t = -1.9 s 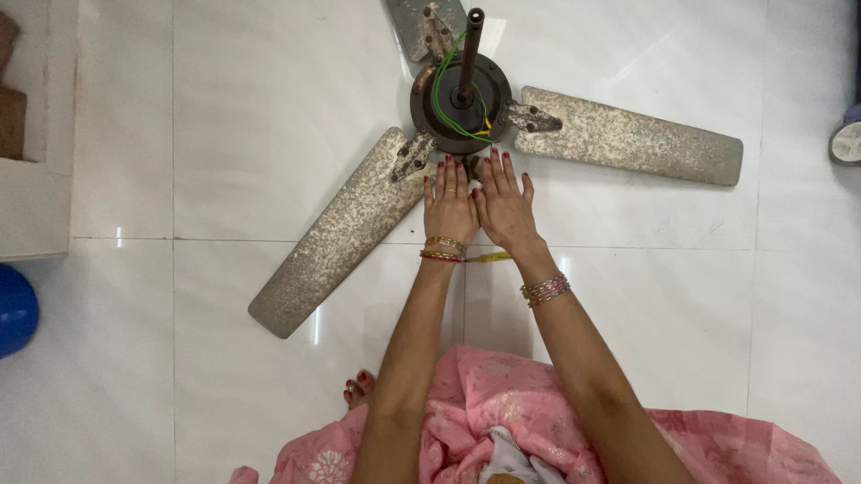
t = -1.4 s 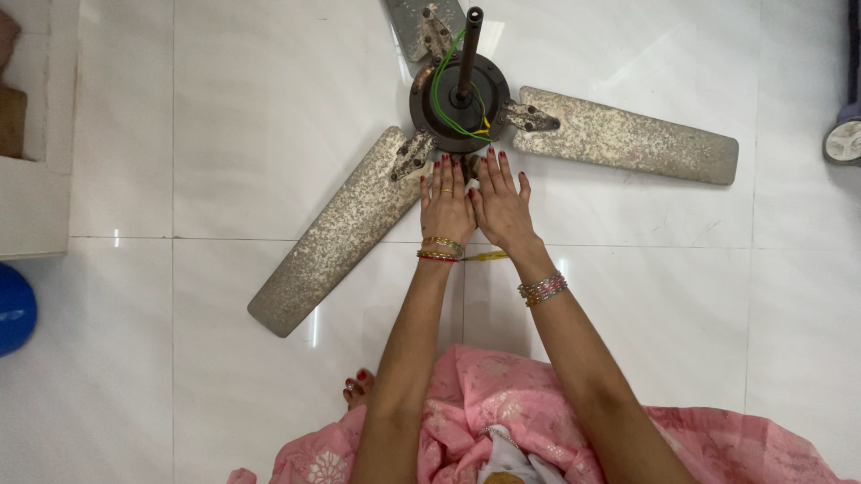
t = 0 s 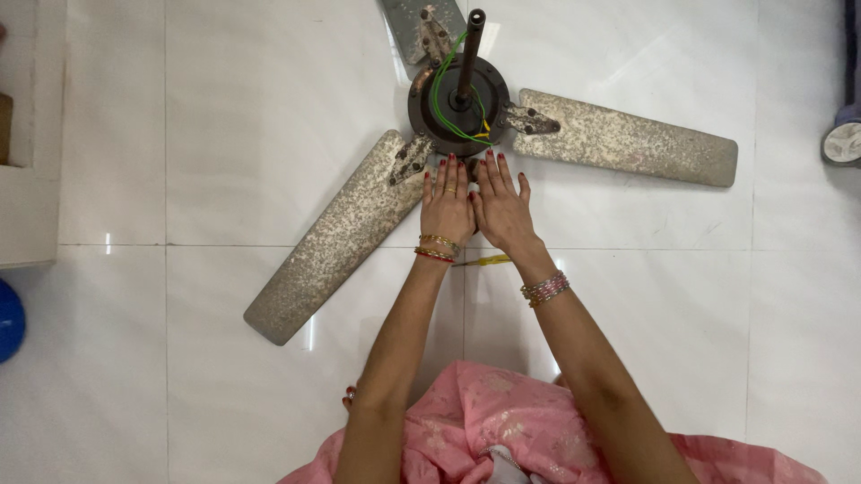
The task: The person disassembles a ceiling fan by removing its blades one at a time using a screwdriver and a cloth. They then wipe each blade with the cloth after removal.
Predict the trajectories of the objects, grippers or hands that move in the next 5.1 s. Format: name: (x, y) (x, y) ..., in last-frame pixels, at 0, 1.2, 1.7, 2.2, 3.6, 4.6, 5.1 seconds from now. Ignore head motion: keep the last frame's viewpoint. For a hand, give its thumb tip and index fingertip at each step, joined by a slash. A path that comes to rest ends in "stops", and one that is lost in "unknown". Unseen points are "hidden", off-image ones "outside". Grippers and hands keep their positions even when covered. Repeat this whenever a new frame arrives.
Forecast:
yellow-handled screwdriver: (487, 259) (487, 259) (487, 259) (487, 259) (487, 259) (478, 254) (463, 156)
left hand: (470, 194)/(460, 164) (459, 212)/(449, 182) (460, 211)/(450, 181) (462, 208)/(450, 179) (463, 204)/(454, 174) (449, 229)/(447, 204) (414, 196)/(419, 177)
right hand: (476, 194)/(481, 164) (466, 212)/(471, 182) (467, 211)/(472, 182) (467, 208)/(472, 177) (467, 207)/(473, 175) (490, 256)/(488, 247) (471, 167)/(467, 156)

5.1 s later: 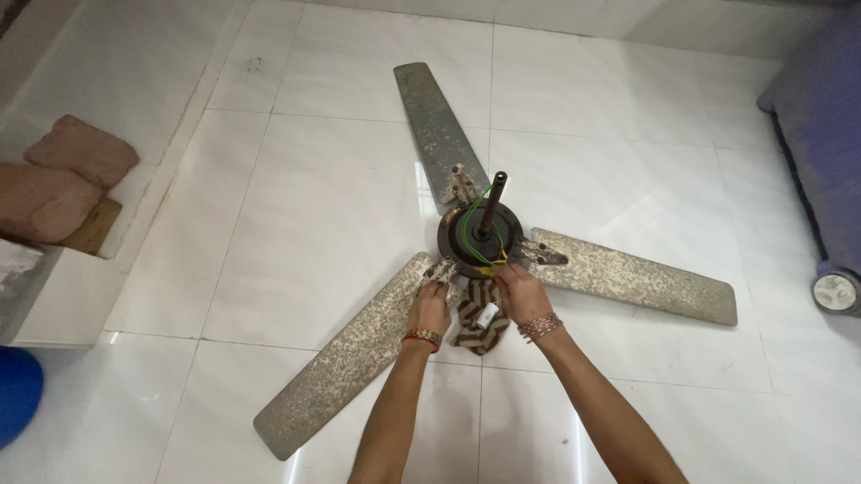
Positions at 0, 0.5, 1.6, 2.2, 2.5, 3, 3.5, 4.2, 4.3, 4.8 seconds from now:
yellow-handled screwdriver: (487, 272) (475, 264) hidden hidden hidden hidden hidden (465, 250) (475, 249) (512, 276)
left hand: (441, 303)/(447, 287) (454, 300)/(456, 270) (452, 275)/(448, 254) (456, 260)/(456, 251) (456, 260)/(458, 252) (459, 259)/(460, 251) (457, 264)/(459, 257) (451, 267)/(457, 260) (452, 266)/(456, 258) (462, 262)/(455, 265)
right hand: (497, 277)/(493, 268) (489, 271)/(481, 261) (468, 262)/(463, 254) (459, 259)/(455, 244) (461, 260)/(456, 242) (460, 258)/(456, 244) (465, 257)/(461, 251) (483, 256)/(473, 253) (489, 256)/(481, 247) (521, 275)/(523, 274)

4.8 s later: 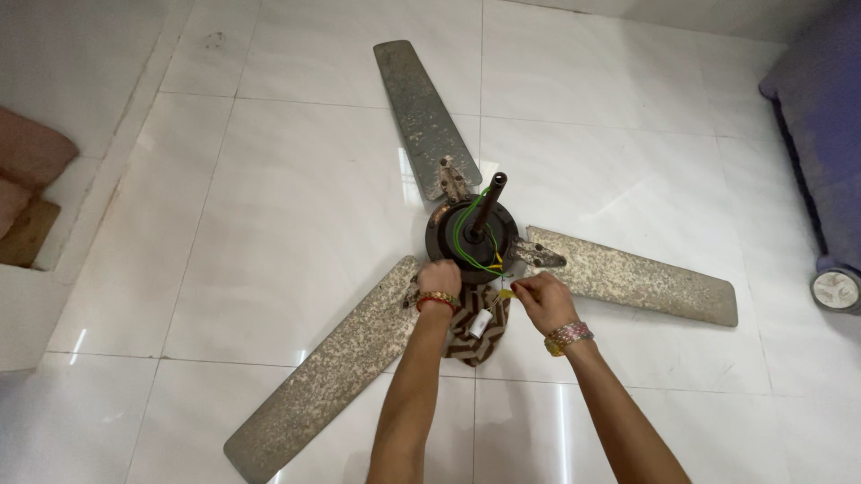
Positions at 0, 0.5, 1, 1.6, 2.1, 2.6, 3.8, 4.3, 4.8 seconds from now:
yellow-handled screwdriver: (506, 293) (504, 300) (504, 302) (521, 302) (469, 271) (447, 254) hidden hidden hidden
small dark screw: hidden hidden hidden (491, 373) (473, 369) stops
left hand: (450, 268)/(442, 271) (440, 275)/(448, 266) (449, 272)/(442, 264) (492, 376)/(488, 364) (436, 280)/(432, 265) (433, 278)/(432, 255) (433, 258)/(439, 248) stops
right hand: (514, 288)/(516, 287) (516, 296)/(516, 293) (515, 297)/(515, 295) (531, 295)/(535, 280) (478, 278)/(483, 267) (454, 255)/(456, 245) (442, 248)/(446, 242) (438, 256)/(446, 243) (435, 256)/(431, 240)

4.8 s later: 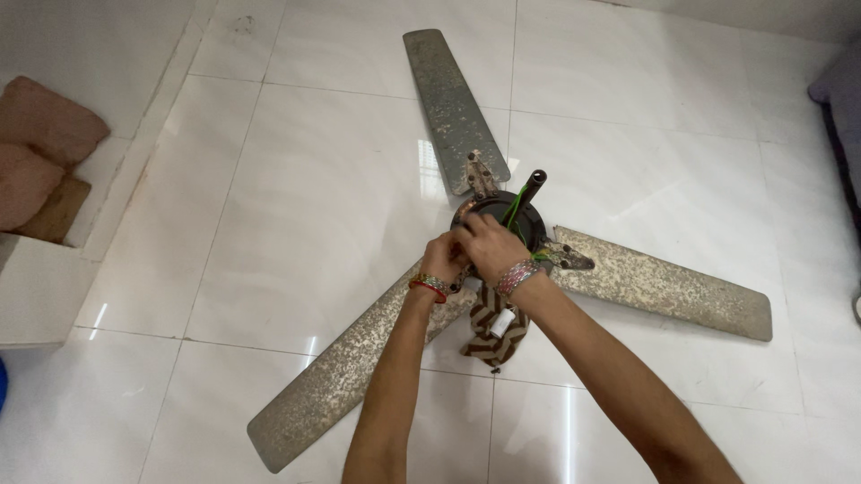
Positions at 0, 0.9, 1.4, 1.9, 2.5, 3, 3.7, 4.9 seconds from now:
yellow-handled screwdriver: hidden hidden (498, 267) (523, 352) stops
left hand: (466, 254)/(469, 239) (452, 260)/(461, 250) (465, 251)/(455, 245) (455, 251)/(455, 244) (456, 250)/(456, 241) (458, 257)/(456, 251) (459, 253)/(449, 248) (450, 244)/(444, 241)
right hand: (465, 249)/(462, 233) (477, 249)/(478, 243) (507, 274)/(509, 269) (532, 356)/(531, 352) (526, 360)/(529, 353) stops

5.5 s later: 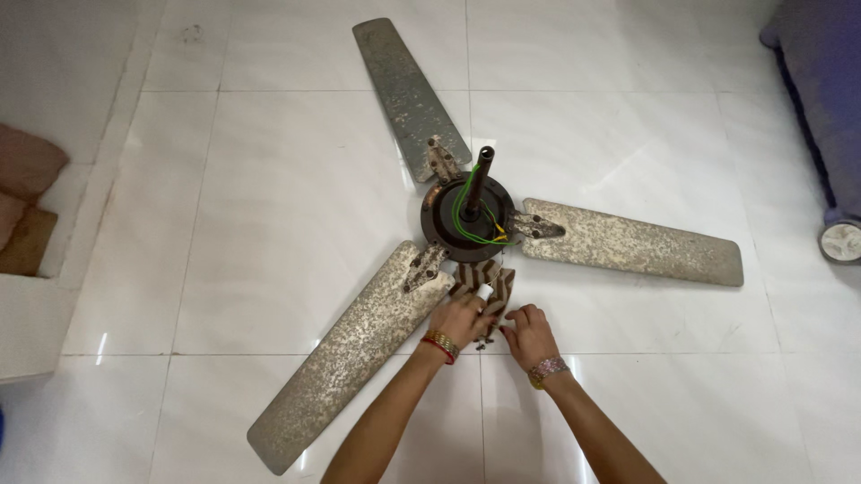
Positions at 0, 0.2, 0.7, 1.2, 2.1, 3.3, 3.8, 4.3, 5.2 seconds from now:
yellow-handled screwdriver: (504, 329) (512, 337) (512, 337) (512, 337) (512, 337) (508, 332) (525, 248) (508, 240) (502, 240)
speckled fan blade with green logo: (352, 354) (349, 356) (338, 263) (351, 243) (358, 226) stops
small white cylindrical capacitor: (483, 292) (483, 292) (483, 292) (483, 292) hidden (477, 285) hidden hidden (430, 274)
left hand: (490, 320)/(477, 306) (407, 275)/(385, 259) (357, 208)/(352, 202) (333, 303)/(305, 267) (478, 258)/(446, 230) (476, 249)/(475, 252) (432, 251)/(420, 226) (473, 259)/(474, 241) (481, 253)/(481, 246)
right hand: (506, 331)/(508, 319) (458, 323)/(459, 305) (432, 242)/(430, 233) (403, 281)/(389, 272) (547, 230)/(548, 201) (525, 338)/(520, 332) (539, 254)/(532, 245) (526, 244)/(515, 235) (502, 248)/(494, 243)

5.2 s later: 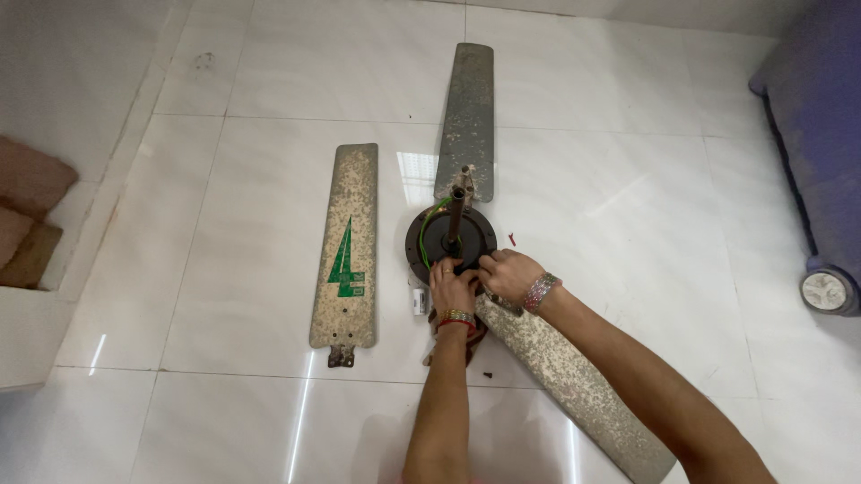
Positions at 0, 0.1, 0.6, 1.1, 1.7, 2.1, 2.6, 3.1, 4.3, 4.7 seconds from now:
yellow-handled screwdriver: (495, 270) (495, 270) (492, 270) hidden hidden hidden hidden (494, 273) (520, 281) (528, 281)
left hand: (474, 280)/(474, 273) (473, 281)/(475, 272) (475, 282)/(480, 274) (476, 280)/(481, 273) (479, 284)/(481, 275) (479, 279)/(481, 272) (478, 279)/(484, 271) (474, 278)/(482, 270) (477, 271)/(469, 263) (489, 268)/(480, 256)
right hand: (495, 277)/(487, 272) (496, 278)/(490, 275) (507, 262)/(503, 256) (496, 266)/(498, 257) (494, 270)/(490, 265) (494, 271)/(500, 264) (507, 266)/(506, 262) (518, 277)/(513, 270) (527, 287)/(526, 282) (531, 287)/(531, 280)

